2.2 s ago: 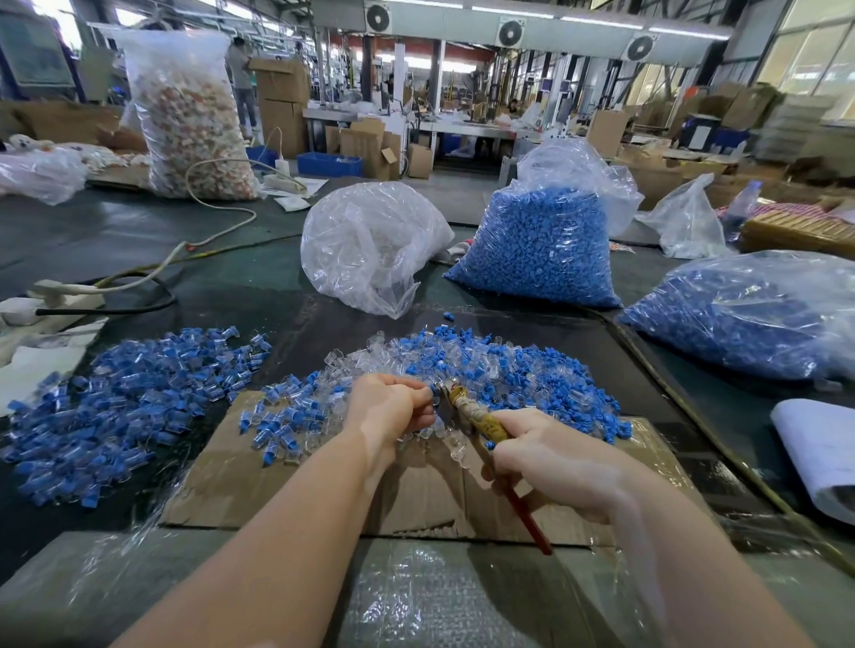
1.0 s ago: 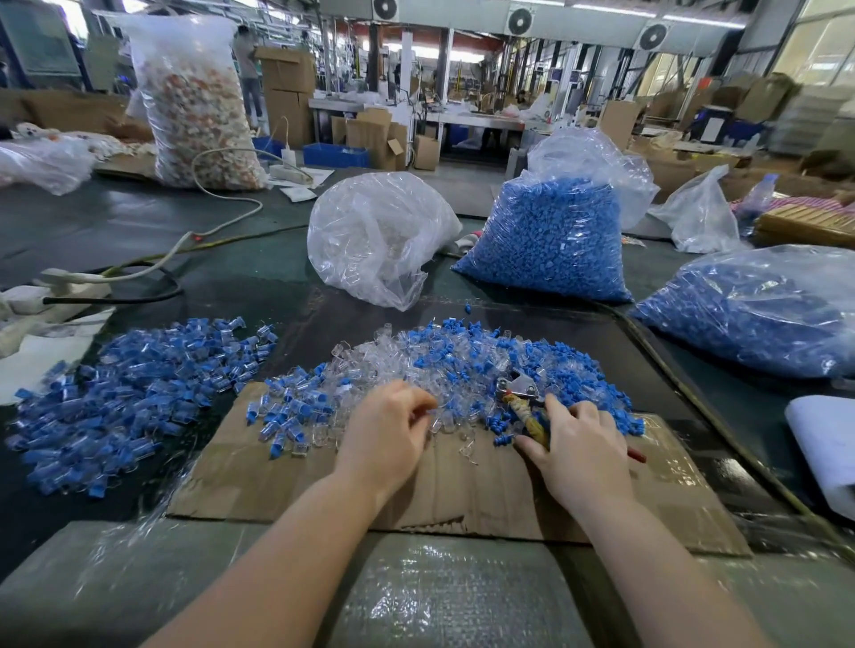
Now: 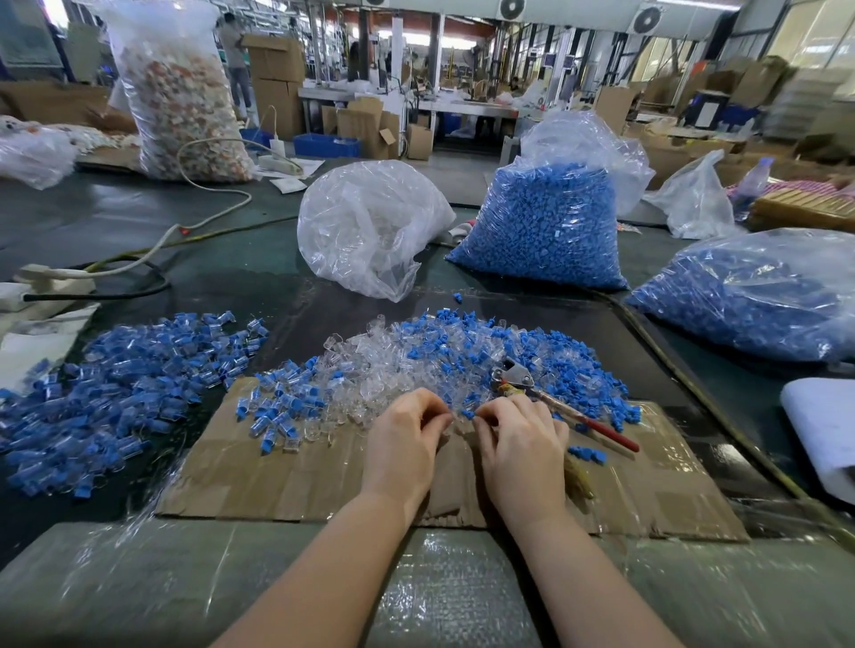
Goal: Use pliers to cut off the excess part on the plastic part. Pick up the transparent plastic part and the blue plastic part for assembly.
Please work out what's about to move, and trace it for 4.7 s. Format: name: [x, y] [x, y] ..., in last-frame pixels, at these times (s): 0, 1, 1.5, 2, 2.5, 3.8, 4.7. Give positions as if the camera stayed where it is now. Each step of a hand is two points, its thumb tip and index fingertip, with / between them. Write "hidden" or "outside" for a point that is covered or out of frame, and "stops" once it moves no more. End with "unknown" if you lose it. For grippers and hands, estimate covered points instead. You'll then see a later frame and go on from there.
pliers with red and yellow handles: [545, 408] [545, 408] [545, 408] [545, 408] [540, 408] [488, 414] [488, 420]
small blue plastic part: hidden hidden [457, 425] [459, 427] [453, 413] [431, 380] [435, 382]
left hand: [449, 411]/[455, 413] [456, 422]/[466, 417] [445, 416]/[464, 415] [455, 419]/[462, 417] [449, 406]/[454, 403] [420, 373]/[424, 371] [423, 378]/[426, 372]
right hand: [475, 421]/[480, 424] [462, 435]/[476, 449] [449, 435]/[454, 416] [454, 435]/[459, 410] [528, 424]/[562, 408] [498, 457]/[477, 445] [488, 445]/[488, 450]

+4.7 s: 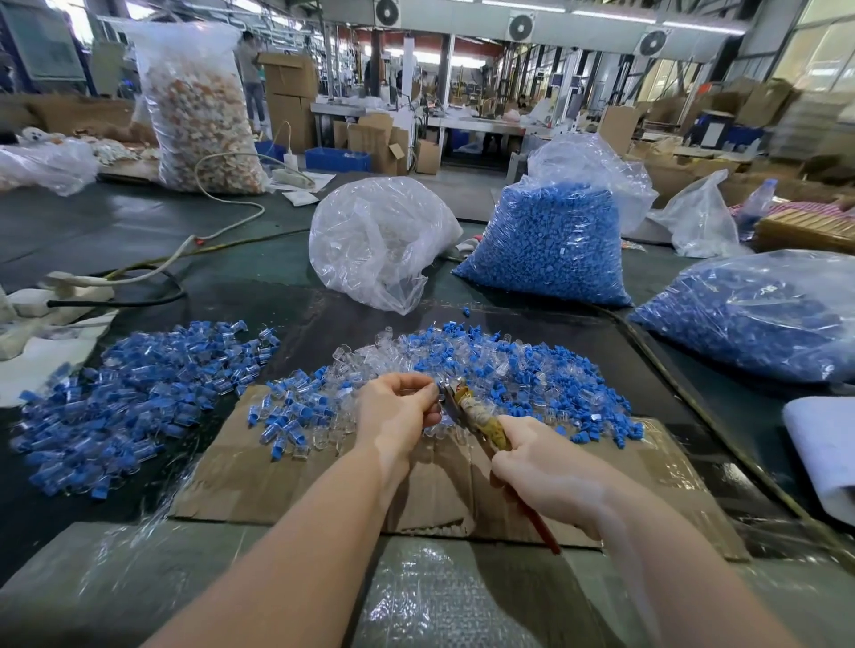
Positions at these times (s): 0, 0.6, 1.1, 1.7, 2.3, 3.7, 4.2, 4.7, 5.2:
pliers with red and yellow handles: [493, 432] [510, 424] [535, 426] [550, 422] stops
transparent plastic part: hidden hidden hidden hidden [466, 438] [454, 427] [463, 437] stops
left hand: [429, 389]/[432, 384] [319, 366]/[324, 363] [414, 396]/[417, 386] [475, 433]/[469, 415] [469, 428]/[467, 415] [452, 424]/[460, 428] [460, 431]/[470, 433] [454, 423]/[469, 431] [463, 431]/[468, 431]
right hand: [492, 456]/[492, 461] [495, 451]/[512, 396] [511, 427]/[551, 389] [505, 419]/[493, 413] [489, 436]/[490, 442] [476, 433]/[480, 441] [466, 452]/[483, 463] [459, 447]/[461, 428] [488, 438]/[489, 405]

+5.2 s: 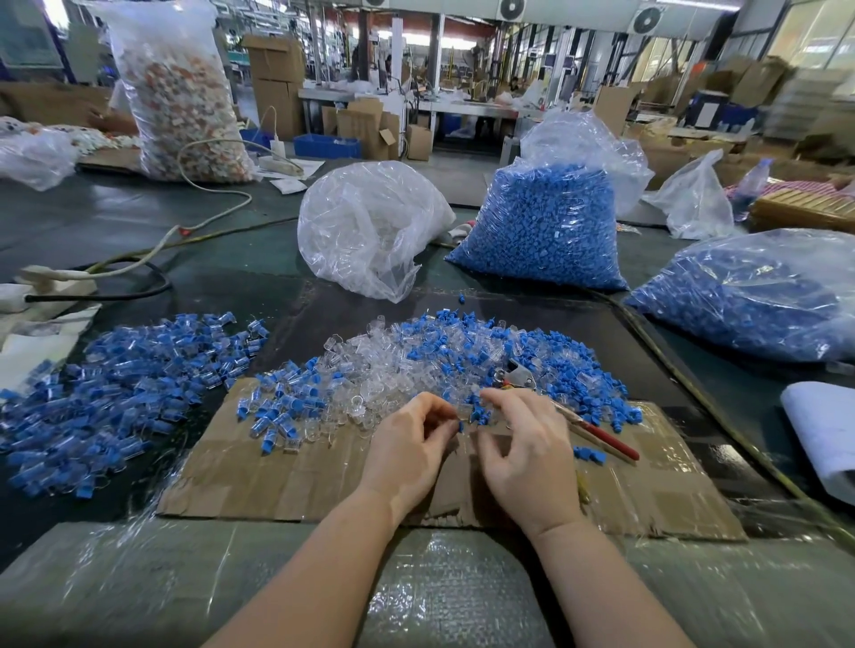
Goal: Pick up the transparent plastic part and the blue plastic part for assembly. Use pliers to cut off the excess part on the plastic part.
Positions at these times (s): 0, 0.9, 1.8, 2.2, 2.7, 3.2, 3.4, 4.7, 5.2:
pliers with red and yellow handles: [553, 406] [500, 419] [490, 428] [490, 429] [525, 410] [536, 412] [536, 413] [549, 415] [549, 415]
small blue plastic part: [458, 426] [450, 401] [434, 393] [438, 389] hidden hidden hidden hidden hidden
left hand: [458, 420]/[463, 420] [445, 397]/[449, 393] [422, 385]/[427, 383] [425, 384]/[431, 381] [316, 361]/[321, 356] [409, 388]/[411, 376] [446, 404]/[445, 387] [448, 412]/[447, 392] [445, 419]/[451, 393]
right hand: [483, 426]/[484, 392] [487, 419]/[510, 449] [493, 468]/[479, 459] [488, 456]/[490, 462] [515, 435]/[531, 384] [520, 415]/[553, 375] [515, 415]/[552, 377] [490, 435]/[481, 429] [481, 430]/[476, 428]

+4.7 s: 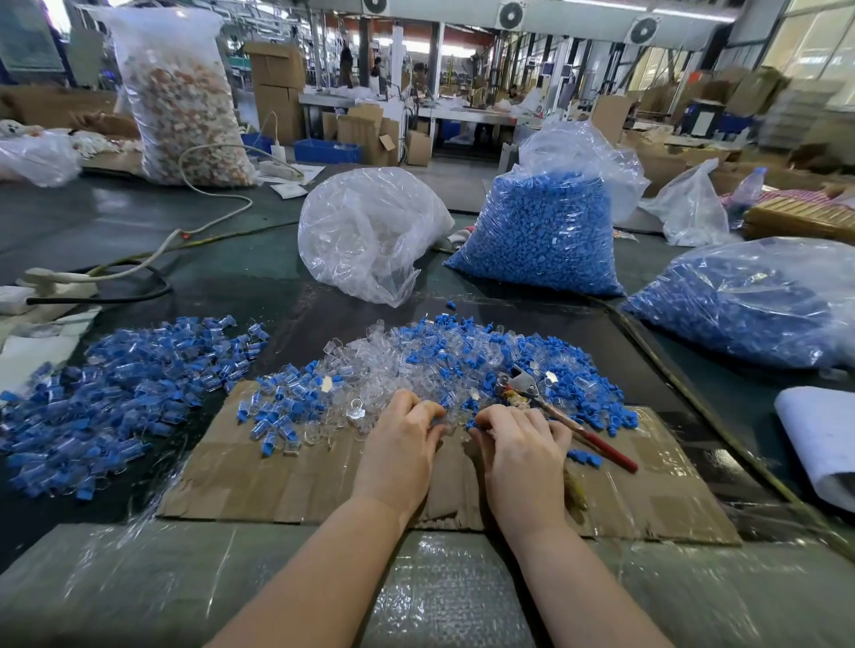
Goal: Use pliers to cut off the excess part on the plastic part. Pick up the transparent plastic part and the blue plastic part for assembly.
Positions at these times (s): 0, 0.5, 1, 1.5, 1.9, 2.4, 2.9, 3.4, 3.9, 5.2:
pliers with red and yellow handles: [548, 415] [548, 415] [548, 415] [548, 415] [548, 415] [548, 415] [548, 415] [538, 415] [526, 409] [481, 432]
small blue plastic part: hidden [469, 427] [465, 428] [454, 432] [457, 433] [456, 435] [459, 435] hidden hidden [429, 394]
left hand: [447, 415]/[446, 396] [444, 423]/[450, 397] [438, 418]/[444, 418] [445, 425]/[450, 420] [448, 431]/[460, 427] [445, 429]/[457, 422] [452, 430]/[458, 424] [450, 428]/[455, 423] [439, 413]/[443, 408] [417, 391]/[422, 389]
right hand: [488, 439]/[480, 433] [480, 434]/[474, 432] [467, 435]/[474, 440] [457, 444]/[470, 455] [453, 450]/[468, 456] [450, 445]/[450, 427] [446, 446]/[454, 424] [520, 426]/[568, 416] [515, 411]/[542, 416] [489, 471]/[478, 462]

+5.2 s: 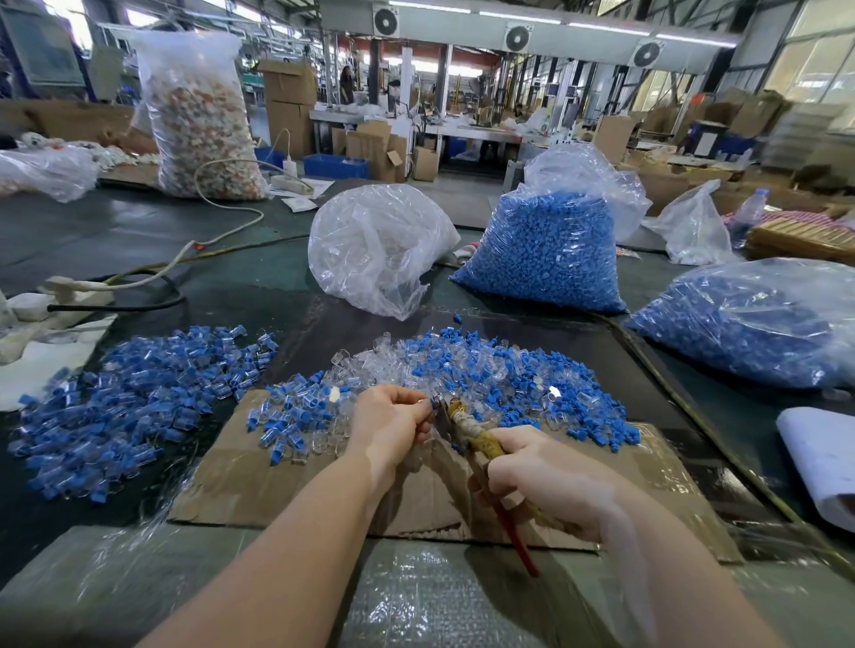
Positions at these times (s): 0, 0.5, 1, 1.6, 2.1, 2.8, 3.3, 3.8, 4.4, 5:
pliers with red and yellow handles: [485, 444] [490, 445] [515, 432] [532, 427] [544, 432] stops
transparent plastic part: hidden hidden hidden hidden hidden hidden [442, 430] [445, 437] [456, 449] [449, 443]
left hand: [423, 403]/[427, 401] [430, 405]/[435, 400] [309, 376]/[316, 369] [439, 422]/[441, 407] [439, 428]/[443, 413] [436, 431]/[449, 420] [438, 427]/[445, 417] [445, 434]/[453, 423] [450, 444]/[462, 436] [446, 440]/[459, 438]
right hand: [493, 483]/[482, 474] [487, 472]/[485, 476] [495, 449]/[523, 403] [507, 432]/[540, 394] [471, 439]/[457, 438] [477, 450]/[472, 447] [456, 450]/[465, 462] [460, 459]/[470, 469] [455, 452]/[468, 468] [442, 454]/[444, 434]

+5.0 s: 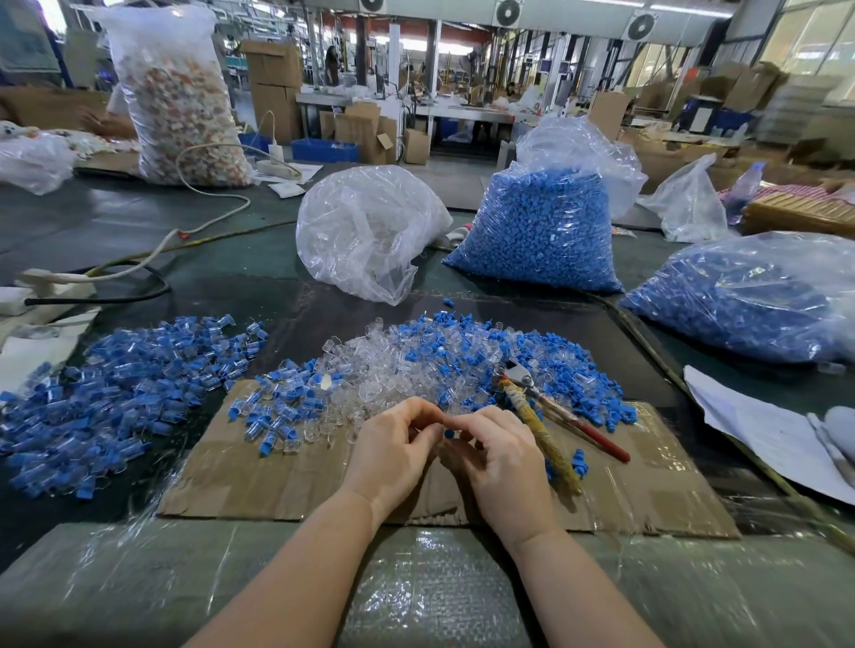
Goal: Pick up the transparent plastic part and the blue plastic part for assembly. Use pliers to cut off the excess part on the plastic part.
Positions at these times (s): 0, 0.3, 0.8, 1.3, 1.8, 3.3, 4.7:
pliers with red and yellow handles: [541, 414] [541, 414] [531, 401] [519, 397] [470, 426] [465, 428] [529, 412]
small blue plastic part: [449, 433] [450, 434] [445, 426] hidden hidden [414, 396] hidden
left hand: [441, 424]/[454, 422] [445, 429]/[453, 424] [440, 421]/[445, 417] [429, 386]/[431, 382] [402, 379]/[406, 378] [405, 387]/[410, 387] [441, 410]/[447, 393]
right hand: [437, 439]/[439, 419] [434, 438]/[442, 425] [519, 400]/[554, 387] [513, 404]/[541, 405] [475, 469]/[463, 458] [468, 463]/[464, 459] [507, 417]/[537, 375]

